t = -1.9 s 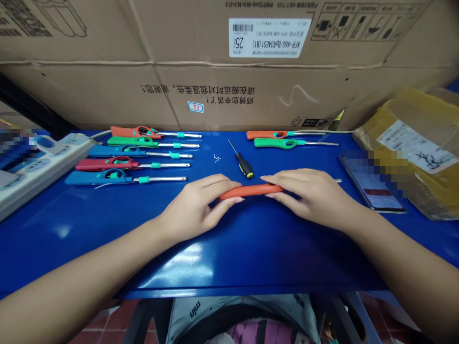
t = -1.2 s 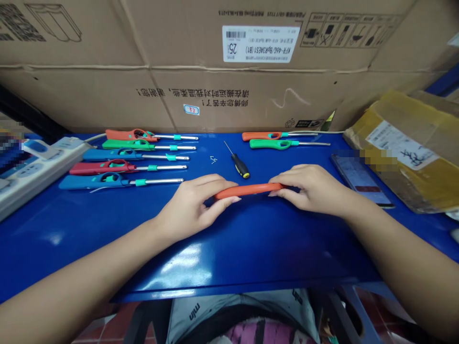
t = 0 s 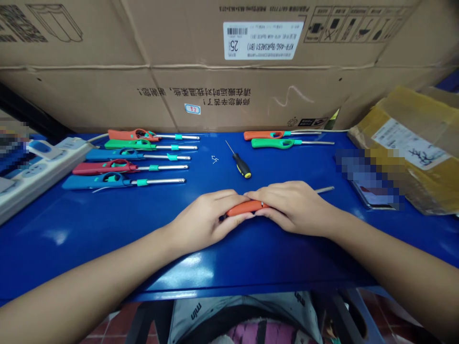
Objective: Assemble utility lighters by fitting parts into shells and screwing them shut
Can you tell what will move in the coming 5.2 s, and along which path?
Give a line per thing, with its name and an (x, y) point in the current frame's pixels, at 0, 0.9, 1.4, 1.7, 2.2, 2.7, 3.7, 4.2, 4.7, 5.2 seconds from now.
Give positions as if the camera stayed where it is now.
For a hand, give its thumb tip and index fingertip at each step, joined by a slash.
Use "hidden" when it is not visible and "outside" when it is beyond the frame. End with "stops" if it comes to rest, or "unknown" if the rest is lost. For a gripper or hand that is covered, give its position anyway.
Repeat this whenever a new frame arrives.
black and yellow screwdriver: (240, 162) (240, 162) (240, 162) (240, 162) (240, 162) (234, 165) (274, 155) (280, 157) (277, 160) (271, 161)
small silver screw: hidden hidden hidden hidden (227, 187) (226, 179) (218, 167) (221, 172) (221, 174) (219, 170)
left hand: (248, 216)/(256, 204) (210, 170)/(210, 167) (214, 162)/(212, 163) (216, 165)/(210, 168) (234, 183)/(226, 183) (228, 187)/(229, 179) (216, 174)/(216, 167) (218, 174)/(216, 168) (218, 175)/(217, 168) (216, 171)/(215, 164)
right hand: (258, 209)/(250, 199) (255, 211)/(251, 198) (253, 214)/(251, 201) (254, 211)/(250, 196) (250, 195)/(238, 181) (237, 174)/(236, 162) (278, 151)/(271, 151) (287, 147)/(280, 154) (281, 154)/(277, 156) (274, 156)/(271, 157)

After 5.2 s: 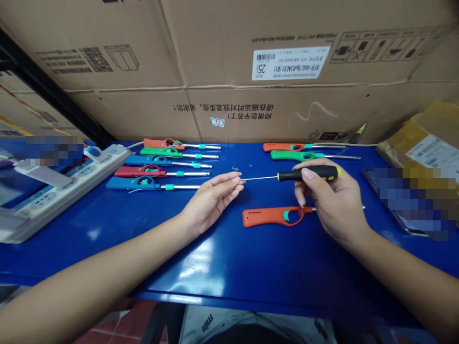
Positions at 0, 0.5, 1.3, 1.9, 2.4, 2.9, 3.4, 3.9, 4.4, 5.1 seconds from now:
orange utility lighter: (283, 216) (283, 216) (299, 231) (297, 232) (297, 232) (297, 232) (298, 233) (300, 231) (298, 234) (294, 235)
black and yellow screwdriver: (298, 175) (318, 163) (324, 186) (308, 197) (304, 201) (298, 197) (304, 210) (303, 207) (309, 210) (303, 212)
small silver screw: (242, 180) (252, 175) (269, 226) (265, 232) (265, 231) (265, 232) hidden hidden hidden hidden
left hand: (239, 180)/(238, 173) (244, 182)/(247, 184) (276, 250)/(274, 227) (277, 249)/(275, 228) (276, 248)/(275, 228) (277, 249)/(275, 227) (277, 248)/(276, 230) (270, 242)/(275, 231) stops
right hand: (301, 170)/(297, 170) (324, 155)/(319, 155) (327, 180)/(319, 178) (304, 201)/(300, 195) (292, 208)/(294, 200) (289, 210)/(310, 164) (298, 218)/(292, 186) (313, 215)/(307, 177) (294, 221)/(299, 183) (293, 227)/(295, 181)

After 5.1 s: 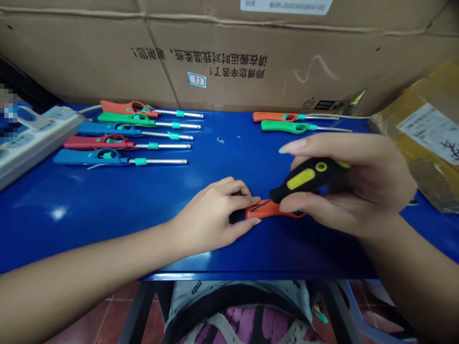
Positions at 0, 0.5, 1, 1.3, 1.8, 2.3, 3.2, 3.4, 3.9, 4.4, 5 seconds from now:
black and yellow screwdriver: (298, 182) (292, 186) (292, 173) (293, 169) (290, 184) (291, 200) (289, 183) (290, 186) (287, 183) (290, 191) (288, 199)
right hand: (283, 200)/(293, 134) (298, 208)/(278, 129) (292, 183)/(293, 124) (300, 178)/(304, 115) (287, 201)/(278, 158) (273, 215)/(267, 185) (300, 191)/(268, 157) (284, 201)/(265, 165) (305, 193)/(271, 153) (314, 193)/(288, 173) (291, 217)/(268, 174)

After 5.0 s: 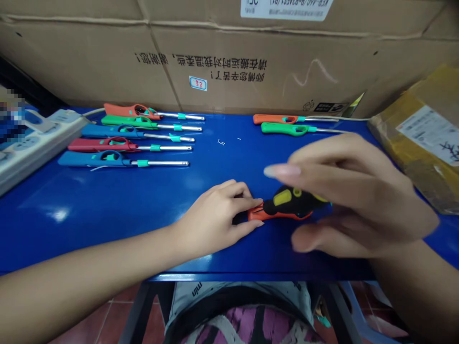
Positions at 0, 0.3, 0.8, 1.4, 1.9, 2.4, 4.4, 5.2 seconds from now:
orange utility lighter: (283, 215) (277, 212) (287, 211) (279, 214) (287, 210) (274, 215) (254, 218) (295, 212)
black and yellow screwdriver: (287, 201) (286, 198) (282, 192) (292, 197) (284, 192) (284, 199) (285, 214) (287, 156)
left hand: (260, 223)/(264, 210) (260, 221)/(264, 210) (261, 221)/(263, 210) (260, 221)/(264, 208) (261, 222)/(264, 209) (260, 223)/(263, 209) (263, 222)/(262, 218) (260, 211)/(261, 189)
right hand: (289, 219)/(267, 177) (283, 208)/(269, 178) (293, 202)/(263, 169) (280, 208)/(274, 189) (300, 200)/(269, 169) (280, 211)/(259, 191) (265, 232)/(258, 209) (293, 145)/(304, 130)

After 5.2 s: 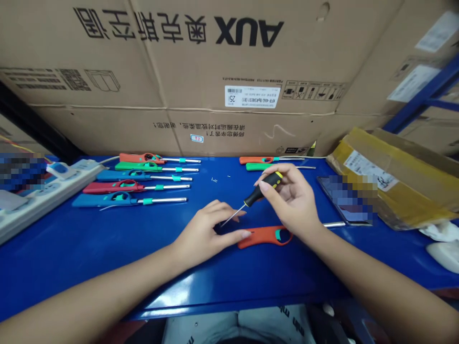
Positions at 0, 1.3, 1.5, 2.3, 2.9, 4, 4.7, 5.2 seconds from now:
orange utility lighter: (274, 235) (274, 233) (271, 232) (228, 204) (234, 209) (272, 157) (270, 161) (270, 161)
black and yellow screwdriver: (257, 193) (223, 160) (225, 161) (223, 165) stops
left hand: (247, 236)/(247, 217) (216, 161)/(211, 166) (216, 165)/(213, 166) (228, 215)/(229, 197) (233, 223)/(235, 200) (270, 163)/(267, 155) (180, 186)/(189, 186) (116, 209)/(138, 200)
right hand: (260, 186)/(266, 176) (301, 229)/(299, 222) (297, 229)/(297, 222) (259, 203)/(257, 196) (254, 207)/(250, 203) (248, 204)/(243, 208) (251, 204)/(247, 207) (252, 210)/(248, 213)

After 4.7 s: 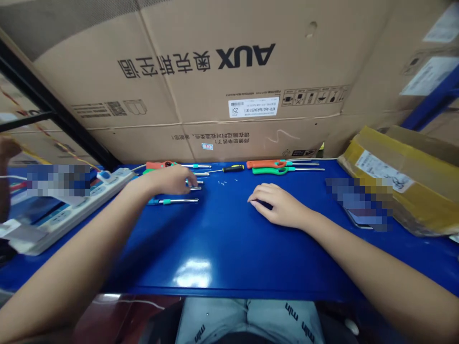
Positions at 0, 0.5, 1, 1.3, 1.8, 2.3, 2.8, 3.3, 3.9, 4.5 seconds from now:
blue utility lighter body: (151, 202) (143, 204) (170, 209) (241, 226) (262, 232) (252, 232) (247, 233) (247, 232) (252, 231) (251, 231)
blue lighter shell cover: hidden hidden hidden hidden hidden (247, 217) (244, 206) stops
metal nozzle with teal trigger assembly: hidden hidden hidden hidden hidden (294, 234) (260, 230) (288, 235) (291, 226) (289, 225)
clear lighter fuel tank: hidden hidden hidden hidden hidden (236, 233) (235, 231) (234, 232) (236, 235) (234, 217)
left hand: (191, 189)/(200, 188) (144, 207)/(160, 200) (174, 213)/(186, 211) (244, 232)/(255, 226) (263, 249)/(279, 226) (235, 222)/(242, 217) (240, 229)/(243, 219) (243, 237)/(243, 227) (240, 240)/(237, 233) (237, 219)/(238, 212)
right hand: (253, 204)/(249, 207) (253, 209)/(249, 213) (253, 211)/(250, 214) (256, 228)/(256, 213) (277, 247)/(269, 222) (264, 222)/(265, 224) (264, 228)/(266, 227) (270, 216)/(272, 220) (263, 213)/(274, 214) (266, 209)/(276, 210)

